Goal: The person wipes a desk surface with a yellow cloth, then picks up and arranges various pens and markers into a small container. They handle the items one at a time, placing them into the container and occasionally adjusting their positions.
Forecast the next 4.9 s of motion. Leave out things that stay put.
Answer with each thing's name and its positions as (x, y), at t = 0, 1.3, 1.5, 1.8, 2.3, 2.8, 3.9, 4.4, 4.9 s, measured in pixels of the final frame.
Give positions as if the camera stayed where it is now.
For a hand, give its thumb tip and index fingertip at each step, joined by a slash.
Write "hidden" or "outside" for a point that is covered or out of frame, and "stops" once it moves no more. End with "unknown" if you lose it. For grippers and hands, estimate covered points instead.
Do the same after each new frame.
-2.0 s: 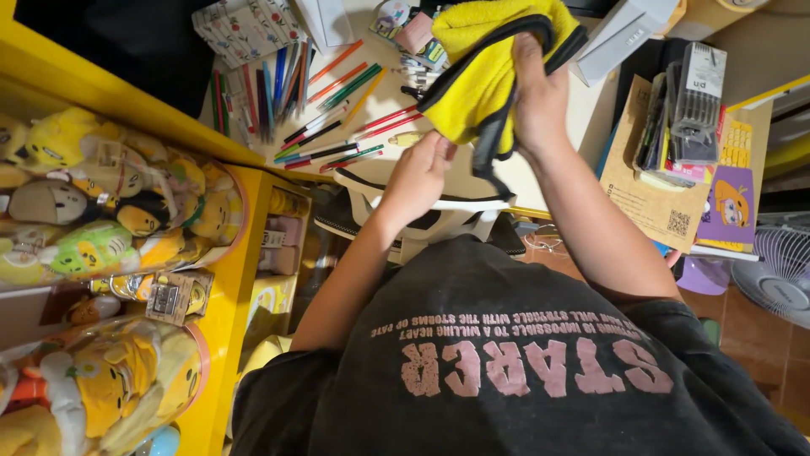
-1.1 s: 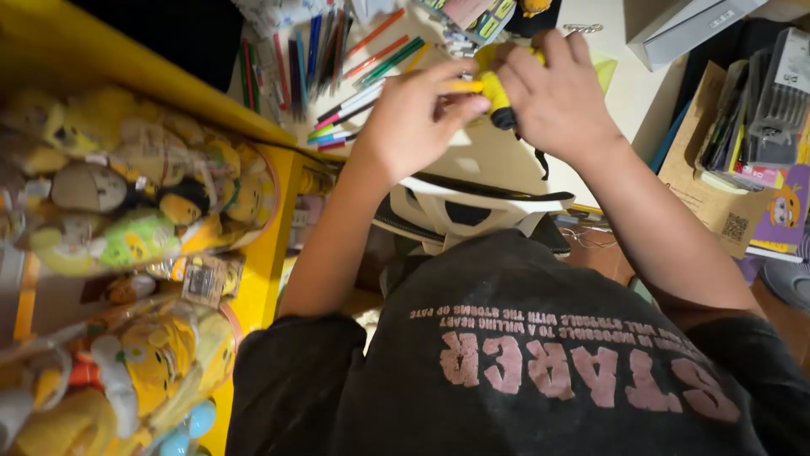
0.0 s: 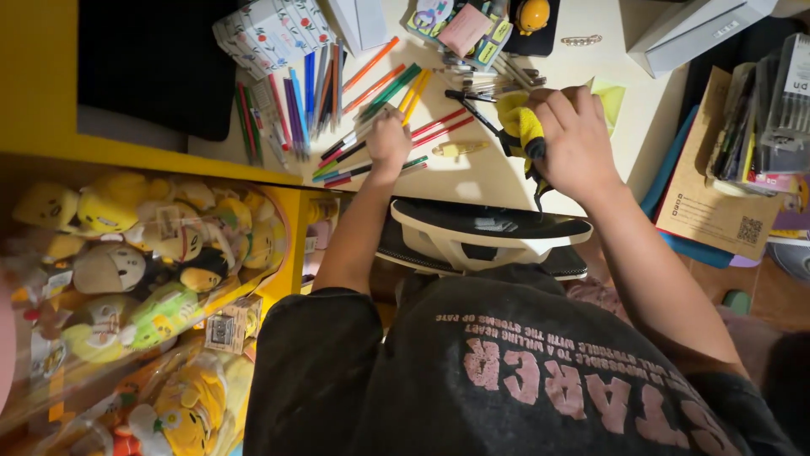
yellow cloth with black trim: (521, 124) (506, 103) (495, 134) (526, 134) (523, 135) (542, 125) (535, 143) (529, 159) (505, 141)
yellow marker: (416, 96) hidden hidden (428, 123) stops
orange marker: (373, 89) (448, 99) (473, 78) (509, 57) (534, 50) (544, 49) (532, 51) (461, 71) (427, 52)
left hand: (408, 124)/(402, 117) (452, 96)/(446, 81) (501, 107)/(487, 93) (514, 134)/(502, 107) (510, 158)/(508, 143) (527, 150)/(532, 152) (520, 186)/(528, 182) (529, 128)/(536, 111) (494, 104)/(507, 92)
right hand: (539, 148)/(531, 104) (519, 134)/(513, 97) (491, 142)/(493, 97) (525, 137)/(533, 96) (537, 138)/(535, 116) (552, 127)/(559, 100) (572, 122)/(564, 104) (791, 203)/outside outside

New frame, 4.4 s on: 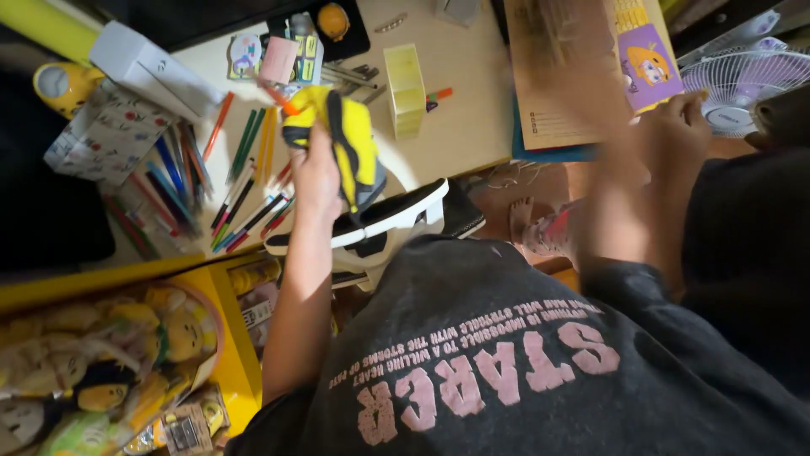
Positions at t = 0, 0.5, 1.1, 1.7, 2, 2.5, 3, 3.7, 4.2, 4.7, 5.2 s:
yellow cloth with black trim: (342, 142) (313, 138) (234, 198) (261, 221) (281, 168) (334, 86) (341, 113) (313, 133) (353, 74) (356, 81) (345, 88)
orange marker: (283, 101) (241, 100) (152, 198) (230, 194) (243, 133) (288, 117) (344, 97) (267, 84) (319, 51) (367, 22) (353, 46)
left hand: (320, 119)/(324, 103) (279, 114)/(290, 100) (195, 196)/(202, 184) (249, 209)/(240, 203) (256, 150)/(241, 139) (308, 114)/(293, 99) (362, 140)/(313, 120) (298, 145)/(329, 112) (353, 116)/(378, 125) (374, 129)/(378, 139) (373, 137)/(380, 158)
right hand: (531, 74)/(559, 15) (667, 37)/(659, 41) (346, 51)/(311, 17) (281, 99)/(282, 91) (274, 138)/(271, 133) (350, 76)/(338, 71) (359, 60)/(322, 85) (312, 117)/(299, 91) (358, 37)/(349, 47) (369, 37)/(354, 54) (367, 44)/(347, 61)

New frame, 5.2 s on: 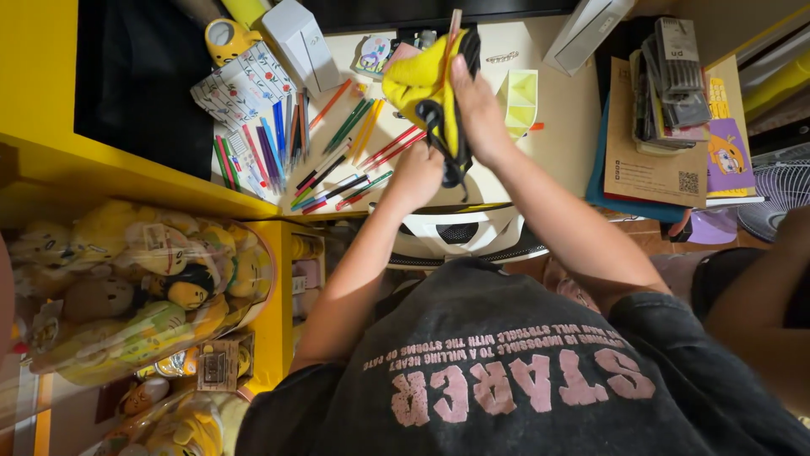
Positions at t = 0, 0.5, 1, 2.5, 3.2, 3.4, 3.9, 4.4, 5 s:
yellow cloth with black trim: (430, 91) (442, 100) (446, 111) (483, 85) (457, 95) (469, 100) (444, 74) (473, 106) (483, 89)
orange marker: (448, 56) (468, 51) (490, 46) (371, 128) stops
orange marker: (329, 105) (329, 105) (329, 105) (329, 105) (329, 105) (310, 85) (403, 89) (481, 41) (497, 64)
left hand: (440, 143)/(439, 165) (447, 157)/(440, 180) (449, 164)/(436, 127) (342, 134)/(340, 125) (287, 104)/(285, 99) (286, 101)/(280, 98) (374, 79)/(368, 71) (448, 97)/(435, 74) (468, 119)/(472, 122)
right hand: (466, 56)/(439, 67) (472, 66)/(449, 67) (466, 101)/(466, 80) (493, 96)/(492, 70) (470, 117)/(466, 80) (480, 122)/(477, 88) (456, 97)/(454, 65) (478, 97)/(471, 74) (510, 57)/(500, 41)

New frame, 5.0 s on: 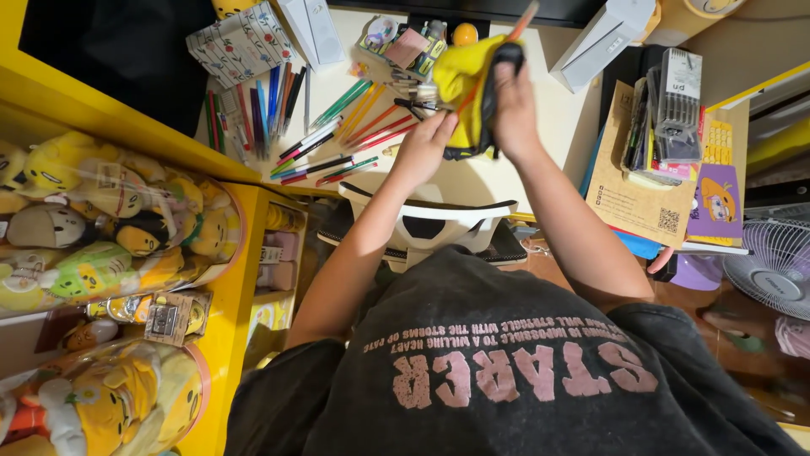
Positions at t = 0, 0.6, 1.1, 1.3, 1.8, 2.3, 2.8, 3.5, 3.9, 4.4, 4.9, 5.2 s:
yellow cloth with black trim: (473, 89) (469, 92) (501, 69) (463, 93) (462, 127) (530, 116) (613, 105) (614, 100) (624, 77) (459, 81) (459, 97) (464, 117)
yellow marker: (364, 114) (364, 114) (364, 114) (364, 114) (364, 114) (364, 114) (364, 114) (364, 114) (367, 41) (441, 33) (434, 38) (465, 32)
orange marker: (491, 68) (517, 22) (492, 103) (512, 23) (456, 85) (409, 97) (377, 105) stops
left hand: (455, 115)/(459, 119) (455, 125)/(463, 126) (470, 126)/(469, 144) (461, 117)/(466, 128) (452, 69)/(444, 52) (315, 22)/(314, 25) (353, 114)/(354, 109) (349, 103)/(342, 97) (346, 37)/(342, 34) (454, 51)/(443, 48) (434, 7)/(436, 12) (474, 49)/(469, 44)
right hand: (501, 62)/(495, 45) (504, 60)/(491, 58) (559, 20)/(528, 22) (505, 58)/(485, 66) (468, 122)/(463, 102) (566, 98)/(565, 83) (673, 106)/(635, 73) (666, 120)/(648, 90) (667, 89)/(660, 60) (446, 97)/(455, 32) (463, 98)/(464, 58) (461, 109)/(461, 70)

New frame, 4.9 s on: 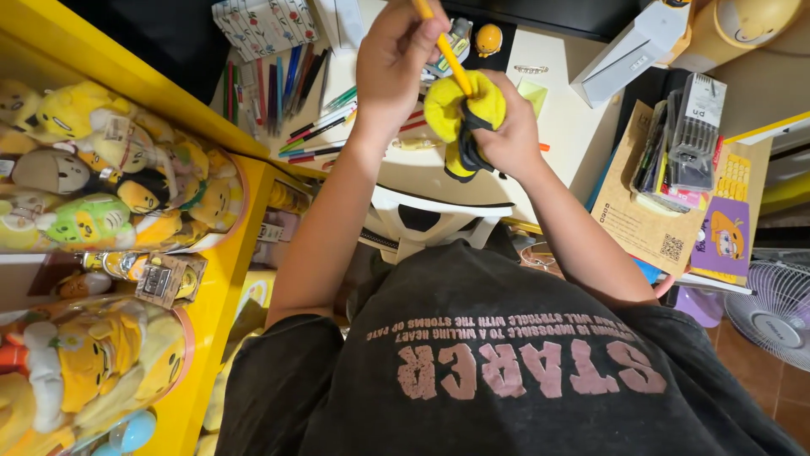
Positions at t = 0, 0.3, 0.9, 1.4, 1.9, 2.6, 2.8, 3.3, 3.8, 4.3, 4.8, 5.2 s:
yellow cloth with black trim: (463, 117) (465, 135) (490, 95) (530, 78) (470, 121) (411, 67) (407, 58) (393, 84) (397, 86) (420, 71) (441, 112) (458, 118)
yellow marker: (449, 53) (481, 51) (521, 49) (498, 132) (482, 79) (354, 126) (324, 83) (361, 95) stops
yellow marker: (368, 100) (368, 100) (368, 100) (368, 100) (368, 100) (368, 100) (368, 100) (368, 100) (358, 86) (446, 80) (502, 54) (514, 61)
left hand: (445, 30)/(447, 34) (482, 73)/(477, 67) (470, 128)/(467, 111) (486, 152)/(478, 158) (438, 138)/(435, 135) (318, 134)/(335, 116) (297, 109)/(306, 96) (339, 89)/(337, 83) (323, 73)/(319, 71) (414, 57)/(408, 42) (415, 98)/(407, 87) (438, 128)/(431, 118)
right hand: (466, 117)/(472, 79) (464, 128)/(468, 90) (490, 83)/(503, 68) (567, 38)/(564, 32) (474, 125)/(480, 97) (381, 108)/(366, 90) (410, 73)/(393, 47) (393, 99)/(373, 69) (411, 108)/(389, 65) (424, 103)/(423, 46) (452, 83)/(451, 79) (473, 86)/(468, 83)

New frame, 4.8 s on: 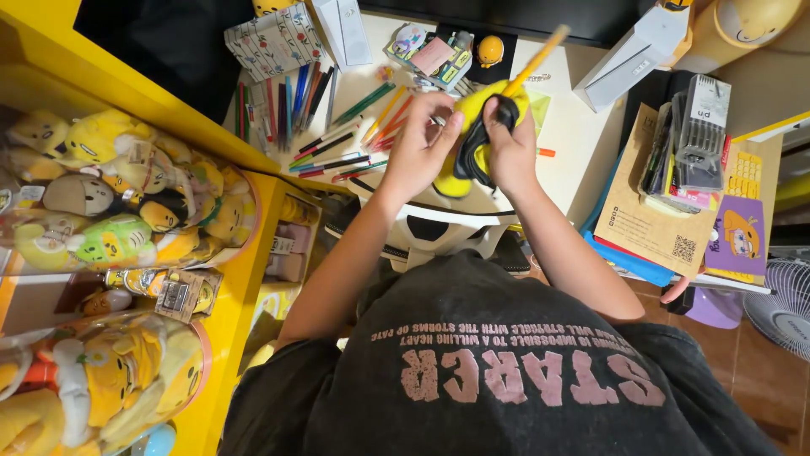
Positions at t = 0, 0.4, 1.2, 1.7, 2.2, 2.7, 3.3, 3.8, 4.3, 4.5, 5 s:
yellow cloth with black trim: (478, 132) (494, 136) (524, 118) (522, 136) (487, 158) (485, 155) (483, 148) (477, 151) (482, 154) (483, 141) (453, 112)
yellow marker: (526, 71) (539, 77) (572, 62) (562, 85) (403, 151) (376, 107) (372, 103) (372, 103) (372, 103) (372, 103) hidden
green marker: (362, 103) (362, 103) (362, 103) (362, 103) (362, 103) (362, 103) (362, 103) (362, 103) (363, 94) (366, 64) hidden
left hand: (456, 120)/(447, 109) (474, 147)/(468, 137) (497, 166)/(498, 160) (485, 147)/(487, 133) (387, 138)/(384, 144) (363, 117)/(366, 109) (350, 104)/(349, 93) (346, 106)/(347, 100) (336, 97)/(336, 90) (331, 75)/(337, 58) (420, 98)/(422, 89)
right hand: (490, 104)/(488, 101) (511, 107)/(505, 103) (551, 87)/(542, 90) (526, 137)/(524, 119) (461, 188)/(449, 149) (493, 168)/(493, 129) (492, 163)/(491, 126) (486, 167)/(486, 128) (486, 167)/(490, 134) (490, 136)/(500, 114) (458, 128)/(446, 79)

